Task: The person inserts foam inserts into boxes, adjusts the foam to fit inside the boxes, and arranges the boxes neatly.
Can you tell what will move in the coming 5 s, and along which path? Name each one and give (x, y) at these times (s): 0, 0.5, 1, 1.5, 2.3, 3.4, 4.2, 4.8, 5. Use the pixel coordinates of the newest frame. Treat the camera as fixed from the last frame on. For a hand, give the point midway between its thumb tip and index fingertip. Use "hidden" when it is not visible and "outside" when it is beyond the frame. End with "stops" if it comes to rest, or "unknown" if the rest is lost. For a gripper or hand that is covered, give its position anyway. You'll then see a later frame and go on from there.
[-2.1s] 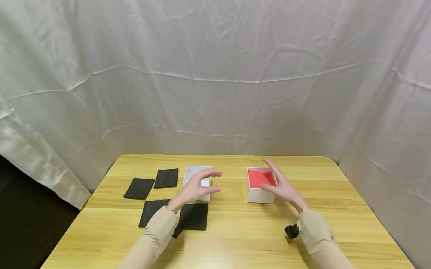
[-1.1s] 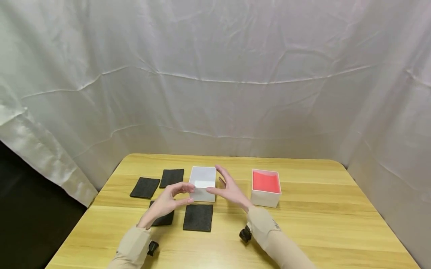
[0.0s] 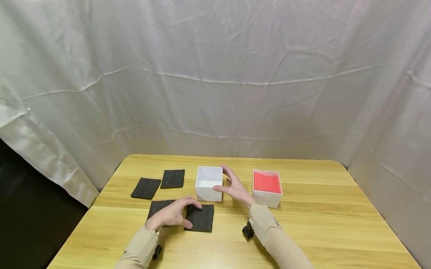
black square foam insert: (199, 218) (198, 217) (198, 216) (197, 216) (194, 194) (200, 173) (208, 174) stops
left hand: (199, 217) (198, 217) (198, 216) (197, 212) (189, 192) (192, 166) (203, 164) stops

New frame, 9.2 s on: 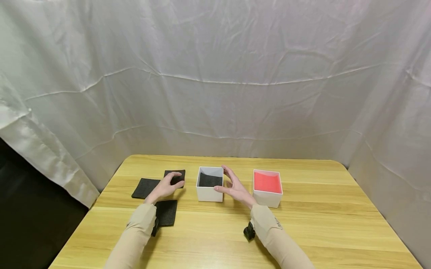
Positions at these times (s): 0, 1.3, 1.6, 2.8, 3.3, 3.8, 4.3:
black square foam insert: (176, 179) (181, 182) (181, 182) (180, 179) (178, 168) (183, 162) (194, 164)
left hand: (184, 178) (183, 184) (181, 184) (173, 173) (169, 165) (174, 159) (184, 160)

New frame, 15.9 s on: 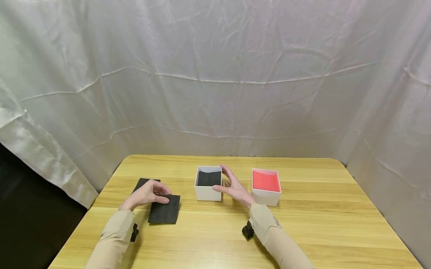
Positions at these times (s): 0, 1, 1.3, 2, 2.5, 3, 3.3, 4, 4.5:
black square foam insert: (164, 209) (176, 191) (179, 187) (190, 177) (195, 169) (203, 168) (206, 170) (208, 172) (209, 174)
left hand: (171, 198) (177, 179) (179, 175) (188, 170) (190, 163) (197, 159) (201, 160) (204, 162) (205, 164)

